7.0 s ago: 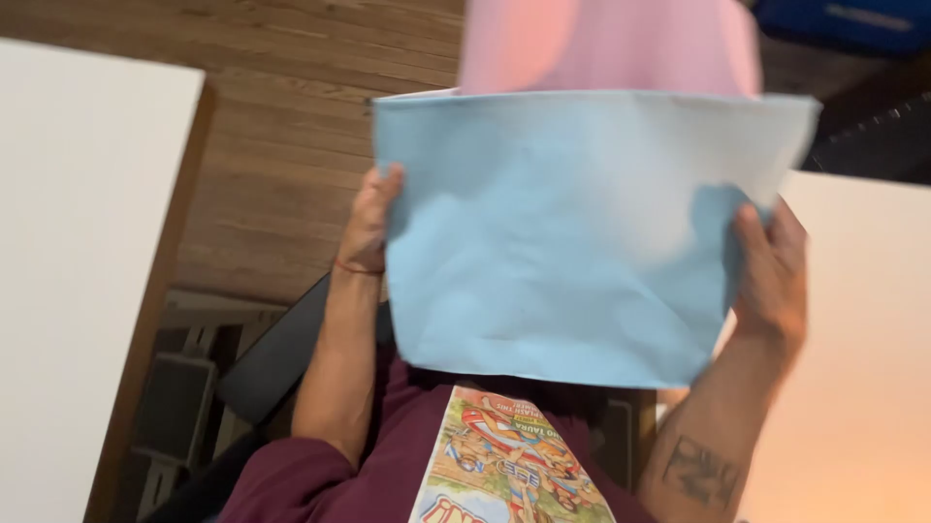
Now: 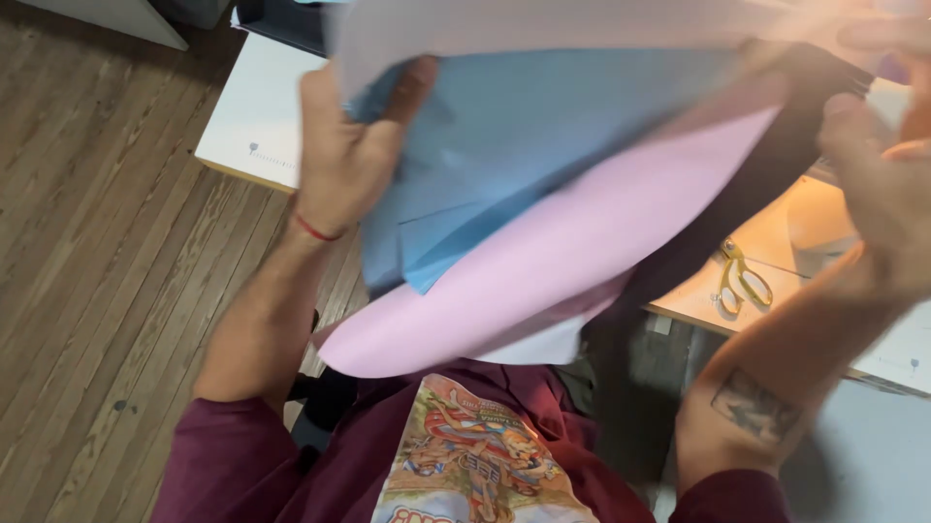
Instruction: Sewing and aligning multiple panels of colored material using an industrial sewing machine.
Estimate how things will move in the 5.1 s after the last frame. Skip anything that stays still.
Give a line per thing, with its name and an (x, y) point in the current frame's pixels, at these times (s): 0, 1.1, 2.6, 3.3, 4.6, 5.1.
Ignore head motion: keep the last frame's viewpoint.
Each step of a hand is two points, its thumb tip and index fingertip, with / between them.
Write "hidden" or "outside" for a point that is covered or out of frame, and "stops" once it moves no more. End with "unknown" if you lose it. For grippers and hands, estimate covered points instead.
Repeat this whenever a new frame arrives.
blue, pink, black and white fabric panels: (567, 182) (397, 169) (424, 455) (444, 460) (498, 382) (480, 274)
left hand: (425, 79)/(432, 83) (154, 20)/outside outside/(437, 516) (422, 520)/(403, 420) (493, 330)/(486, 255) (593, 160)/(594, 145)
right hand: (831, 123)/(853, 66) (519, 259)/(491, 239) outside (504, 396)/(499, 394) (523, 372)/(513, 348) (576, 228)/(591, 226)

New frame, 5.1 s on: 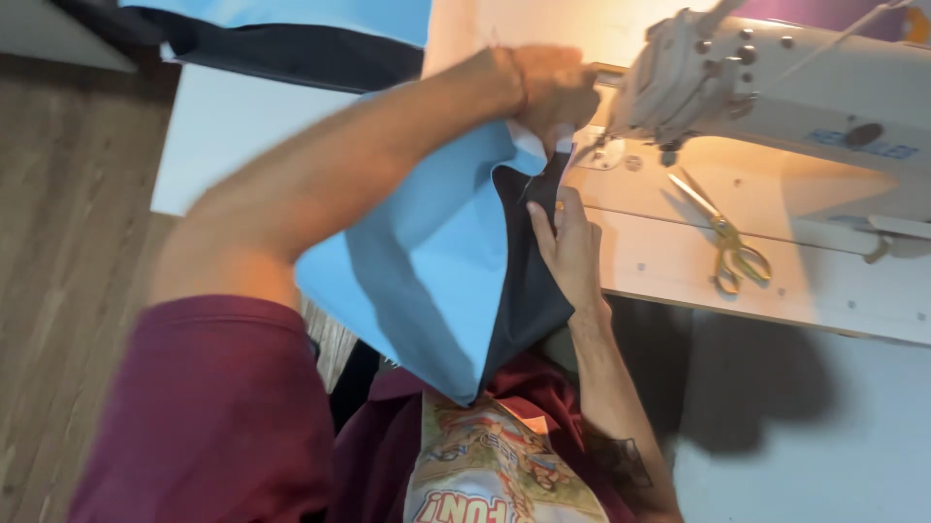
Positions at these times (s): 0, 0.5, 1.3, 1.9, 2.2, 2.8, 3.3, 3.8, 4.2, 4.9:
blue, pink, black and white fabric panels: (444, 261) (434, 256) (457, 230) (464, 225) (455, 222) (449, 225) (445, 228) stops
left hand: (548, 135)/(548, 120) (551, 147)/(544, 129) (556, 131)/(560, 113) (568, 161)/(575, 131) (598, 186)/(590, 123) (566, 151)/(574, 131) (567, 161)/(565, 147) (572, 169)/(563, 142) (567, 161)/(575, 133) (557, 171)/(557, 145)
right hand: (534, 206)/(550, 202) (546, 223)/(547, 187) (552, 220)/(555, 192) (551, 221)/(560, 187) (547, 235)/(555, 208) (558, 216)/(566, 180) (563, 214)/(567, 177) (559, 218)/(560, 191) (557, 213)/(582, 168) (550, 217)/(568, 163)

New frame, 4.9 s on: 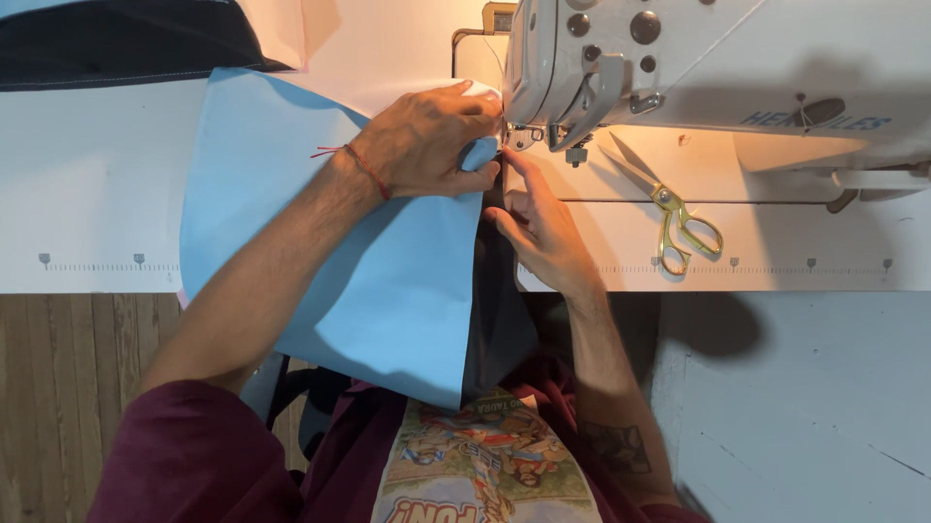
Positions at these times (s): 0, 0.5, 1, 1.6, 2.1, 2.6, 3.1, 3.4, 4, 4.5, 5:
blue, pink, black and white fabric panels: (364, 247) (349, 247) (366, 254) (371, 265) (386, 283) (372, 266) (368, 258) (362, 259) (361, 251) (359, 251) (343, 249)
left hand: (490, 164)/(486, 133) (462, 161)/(472, 127) (488, 177)/(489, 153) (480, 161)/(474, 118) (487, 163)/(497, 154) (481, 159)/(482, 137) (480, 153)/(465, 143) (482, 139)/(473, 136) (483, 132)/(477, 115) (477, 129)/(468, 112) (473, 120)/(448, 103)
right hand: (492, 216)/(505, 150) (482, 203)/(503, 159) (493, 207)/(490, 189) (486, 202)/(478, 196) (503, 211)/(495, 185) (516, 220)/(505, 203) (504, 233)/(502, 196) (497, 232)/(522, 169) (494, 213)/(492, 157) (494, 209)/(492, 155) (488, 204)/(486, 150)

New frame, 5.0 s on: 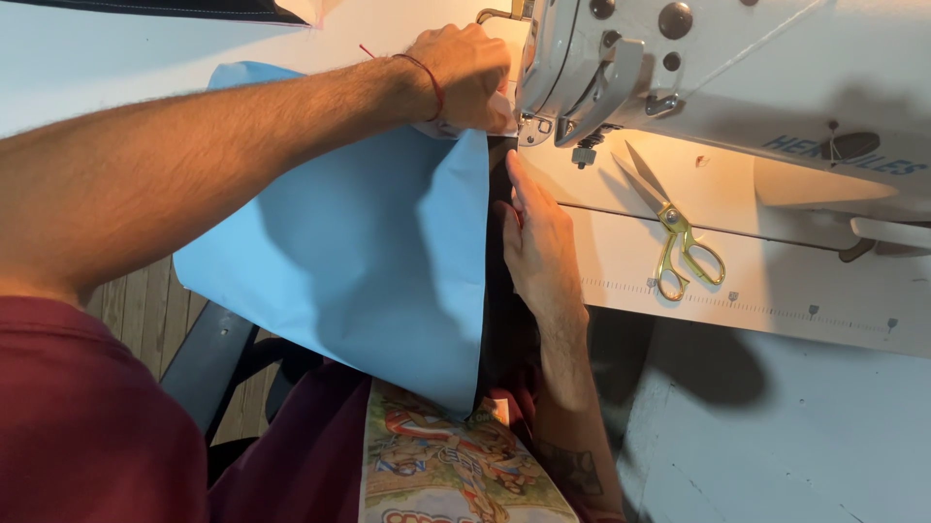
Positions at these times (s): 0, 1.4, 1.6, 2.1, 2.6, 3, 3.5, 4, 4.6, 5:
blue, pink, black and white fabric panels: (356, 240) (356, 237) (360, 238) (358, 231) (354, 224) (346, 218) (343, 222) (348, 218) (354, 211) (361, 208)
left hand: (501, 124)/(478, 104) (506, 119)/(497, 117) (509, 144)/(510, 125) (505, 136)/(508, 121) (507, 144)/(505, 125) (511, 151)/(509, 123) (511, 167)/(512, 126) (520, 189)/(499, 147) (515, 178)/(512, 128) (512, 182)/(515, 128)
right hand: (508, 210)/(514, 156) (509, 200)/(515, 150) (511, 199)/(518, 148) (510, 201)/(516, 150) (509, 199)/(520, 153) (505, 196)/(515, 151) (501, 207)/(526, 167) (510, 262)/(514, 263) (494, 276)/(490, 282) (499, 271)/(521, 253)

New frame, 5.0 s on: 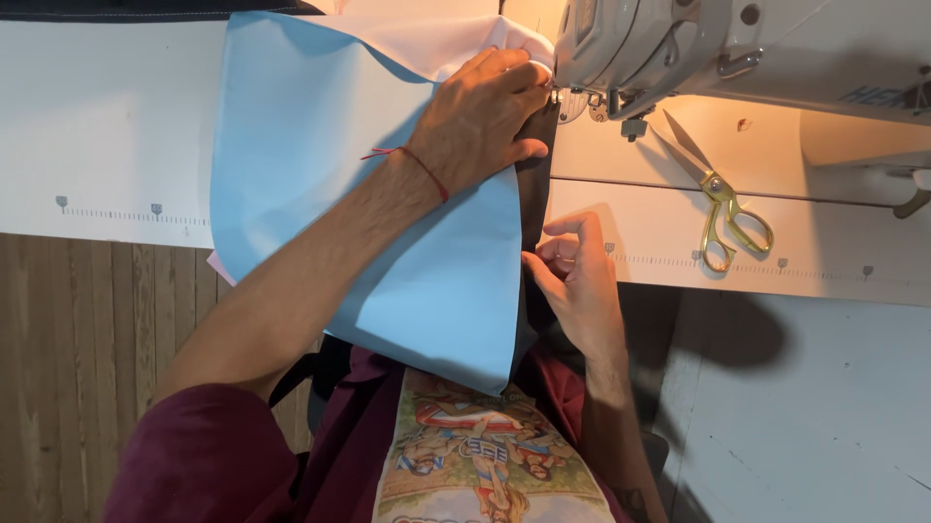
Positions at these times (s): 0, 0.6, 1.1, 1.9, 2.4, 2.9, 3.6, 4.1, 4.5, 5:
blue, pink, black and white fabric panels: (378, 196) (375, 192) (379, 189) (382, 193) (382, 190) (387, 204) (397, 196) (401, 197) (395, 201) (391, 204)
left hand: (539, 159)/(541, 99) (540, 157)/(536, 90) (546, 152)/(538, 88) (547, 158)/(540, 91) (544, 146)/(541, 86) (564, 160)/(531, 130) (552, 203)/(484, 202) (537, 219)/(497, 214) (531, 238)/(500, 219) (515, 229)/(524, 164)
right hand: (527, 255)/(550, 236) (742, 232)/(753, 230) (844, 219)/(910, 216) (841, 206)/(861, 184) (708, 253)/(720, 252) (539, 311)/(547, 303) (516, 324)/(516, 313) (520, 309)/(526, 294) (516, 292)/(503, 294) (502, 300)/(499, 304)

